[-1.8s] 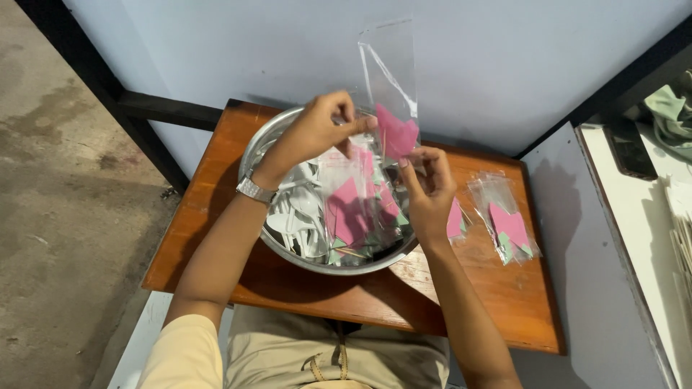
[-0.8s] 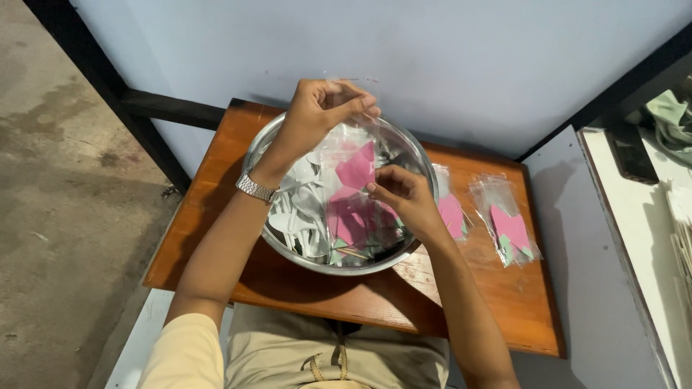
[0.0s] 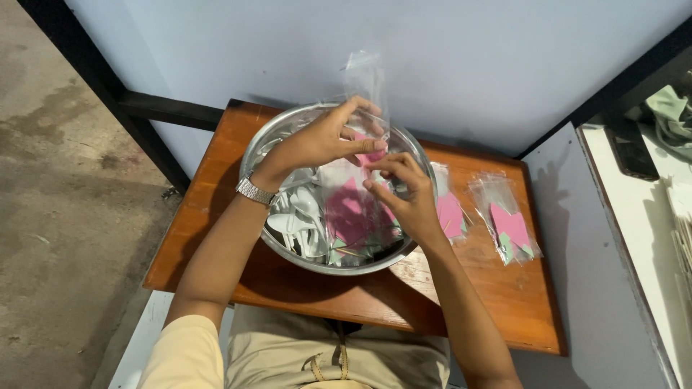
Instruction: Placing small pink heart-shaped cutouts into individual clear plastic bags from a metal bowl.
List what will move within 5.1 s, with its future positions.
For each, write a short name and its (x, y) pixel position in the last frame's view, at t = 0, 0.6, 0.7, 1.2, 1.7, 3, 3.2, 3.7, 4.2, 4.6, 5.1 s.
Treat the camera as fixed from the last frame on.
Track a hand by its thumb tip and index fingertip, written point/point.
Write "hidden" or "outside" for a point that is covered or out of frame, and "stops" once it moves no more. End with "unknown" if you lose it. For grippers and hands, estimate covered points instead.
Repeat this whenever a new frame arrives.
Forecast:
clear bag with pink cutout: (369, 138) (367, 141) (366, 140) (379, 161) (455, 193) (451, 210) stops
clear bag with pink cutout: (347, 204) (347, 204) (347, 204) (347, 204) (347, 204) (348, 199) (350, 190) (366, 158) (357, 167) (356, 165) (392, 150)
left hand: (381, 145)/(378, 114) (375, 126)/(373, 113) (370, 113)/(364, 85) (382, 142)/(383, 105) (377, 143)/(379, 117) (366, 160)/(358, 168) (372, 162)/(361, 172) (379, 137)/(387, 155) (378, 129)/(381, 138) (364, 96)/(372, 94) (362, 129)/(364, 132)
right hand: (364, 183)/(368, 166) (377, 175)/(383, 165) (375, 175)/(381, 166) (396, 166)/(395, 156) (469, 194)/(464, 182) (354, 232)/(360, 231) (358, 223)/(359, 222) (373, 192)/(373, 173) (374, 187)/(370, 206) (364, 203)/(374, 185) (402, 171)/(406, 157)

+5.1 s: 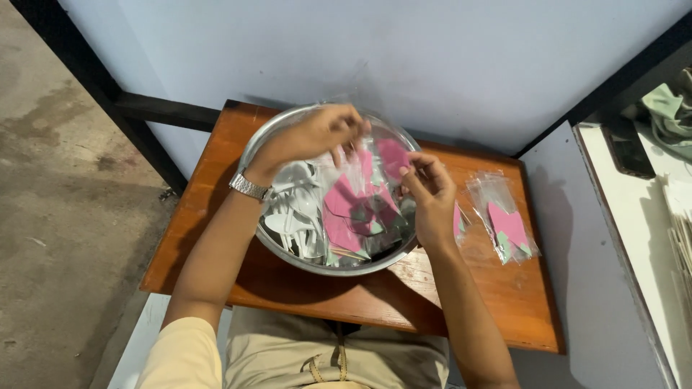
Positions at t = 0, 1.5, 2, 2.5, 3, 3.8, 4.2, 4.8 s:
clear bag with pink cutout: (390, 149) (356, 173) (499, 195) (504, 217) stops
clear bag with pink cutout: (346, 194) (346, 194) (346, 194) (346, 194) (343, 188) (359, 163) (359, 154) (376, 142)
left hand: (360, 128)/(362, 131) (377, 139)/(384, 121) (375, 133)/(381, 118) (362, 170)/(369, 162) (348, 172)/(350, 172) (376, 146)/(381, 140) (367, 144)/(383, 136) (363, 107)/(368, 101)
right hand: (400, 171)/(404, 157) (368, 193)/(365, 182) (509, 191)/(507, 173) (508, 195)/(512, 192) (345, 217)/(360, 206) (359, 195)/(352, 177) (380, 176)/(384, 153) (375, 172)/(378, 174)

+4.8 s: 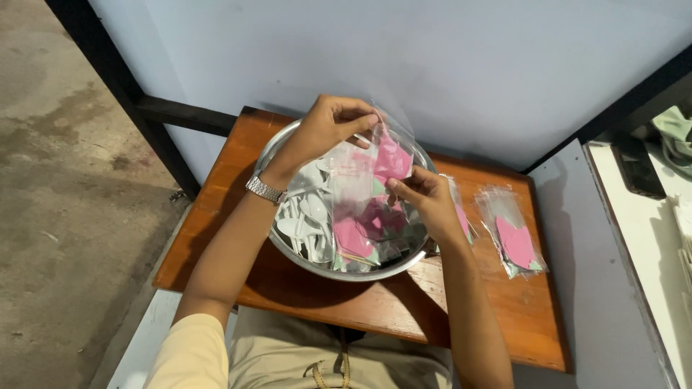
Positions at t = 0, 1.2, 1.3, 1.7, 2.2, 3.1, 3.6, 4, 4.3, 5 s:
clear bag with pink cutout: (391, 153) (385, 154) (384, 154) (413, 127) (411, 149) (378, 159) (376, 163) (485, 154) (508, 222) (507, 222)
left hand: (380, 119)/(385, 114) (383, 118)/(375, 114) (383, 119)/(370, 117) (385, 151)/(380, 140) (387, 158)/(379, 150) (383, 122)/(390, 109) (382, 121)/(385, 115) (380, 118)/(386, 105) (383, 137)/(386, 127) (378, 156)/(383, 148)
right hand: (388, 182)/(391, 184) (381, 190)/(383, 197) (381, 190)/(385, 196) (413, 166)/(416, 168) (420, 172)/(415, 163) (375, 193)/(381, 194) (378, 194)/(384, 192) (493, 168)/(513, 137) (524, 225)/(516, 224) (383, 225)/(373, 211)

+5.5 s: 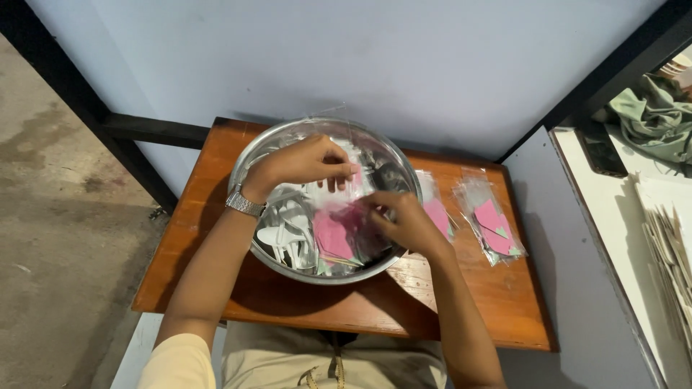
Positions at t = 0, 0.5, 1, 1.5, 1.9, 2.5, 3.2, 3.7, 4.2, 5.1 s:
clear bag with pink cutout: (353, 207) (346, 162) (380, 147) (365, 157) (365, 160) (347, 172) (344, 178) (360, 162) (346, 173) (391, 159)
left hand: (354, 173)/(349, 184) (360, 142)/(367, 144) (359, 163)/(363, 162) (365, 170)/(375, 164) (364, 167)/(370, 163) (356, 131)/(363, 127) (354, 125)/(352, 127) (367, 178)/(374, 158) (361, 159)/(375, 153) (345, 107)/(353, 97)
right hand: (369, 217)/(358, 208) (373, 188)/(372, 171) (392, 179)/(395, 171) (362, 193)/(367, 186) (361, 193)/(362, 182) (353, 208)/(355, 202) (353, 208)/(357, 210) (369, 191)/(369, 176) (363, 199)/(375, 167) (409, 175)/(408, 162)

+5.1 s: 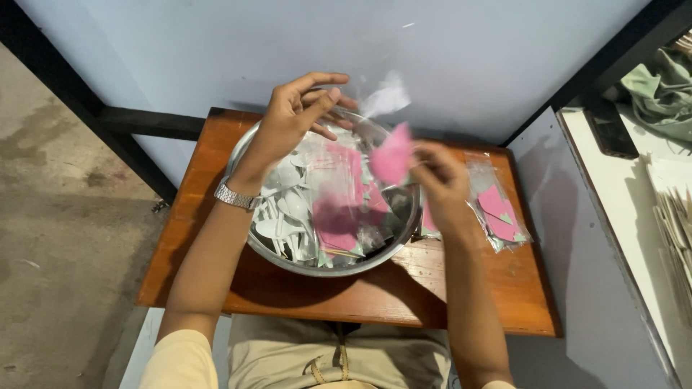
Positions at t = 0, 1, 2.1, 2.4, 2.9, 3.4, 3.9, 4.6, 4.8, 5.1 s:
clear bag with pink cutout: (390, 146) (432, 200) stops
clear bag with pink cutout: (335, 214) (335, 214) (354, 147) (342, 161) (336, 160) (373, 127) (352, 141) (335, 157) (335, 156) (345, 149)
left hand: (340, 92)/(349, 81) (349, 125)/(353, 116) (354, 151)/(370, 139) (350, 114)/(363, 108) (346, 107)/(345, 98) (351, 124)/(352, 120) (356, 149)/(364, 146) (343, 102)/(342, 96) (344, 99)/(342, 93) (339, 98)/(337, 81)
right hand: (410, 162)/(408, 148) (334, 245)/(323, 206) (366, 187)/(387, 140) (352, 201)/(353, 193) (352, 198)/(349, 196) (388, 168)/(389, 146) (366, 176)/(381, 150) (353, 192)/(351, 184) (352, 193)/(351, 184) (362, 187)/(359, 183)

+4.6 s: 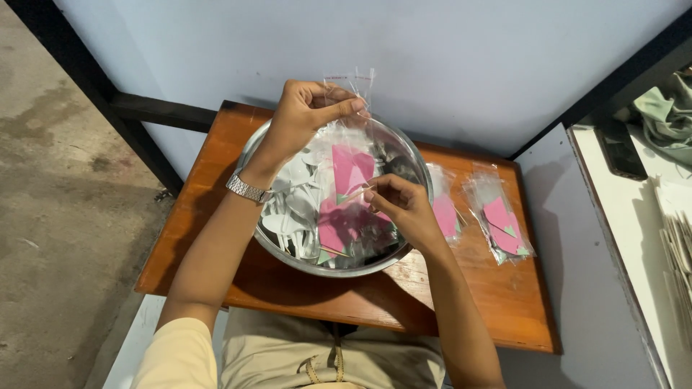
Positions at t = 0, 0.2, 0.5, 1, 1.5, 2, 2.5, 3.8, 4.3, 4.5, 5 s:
clear bag with pink cutout: (351, 159) (351, 158) (361, 152) (388, 135) (376, 163) (447, 199) (441, 206) stops
clear bag with pink cutout: (338, 220) (338, 220) (338, 220) (338, 220) (338, 220) (338, 220) (338, 220) (358, 165) (354, 166) stops
left hand: (364, 106)/(362, 100) (365, 103)/(363, 96) (360, 102)/(358, 85) (378, 156)/(390, 141) (370, 117)/(373, 119) (361, 109)/(368, 101) (366, 129)/(368, 124) (375, 155)/(375, 142) (366, 116)/(360, 110) (366, 119)/(358, 110) (369, 128)/(356, 110)
right hand: (364, 195)/(362, 187) (363, 196)/(362, 187) (374, 191)/(371, 187) (383, 183)/(376, 169) (383, 193)/(383, 163) (453, 183)/(440, 180) (361, 209)/(357, 197) (360, 199)/(358, 194) stops

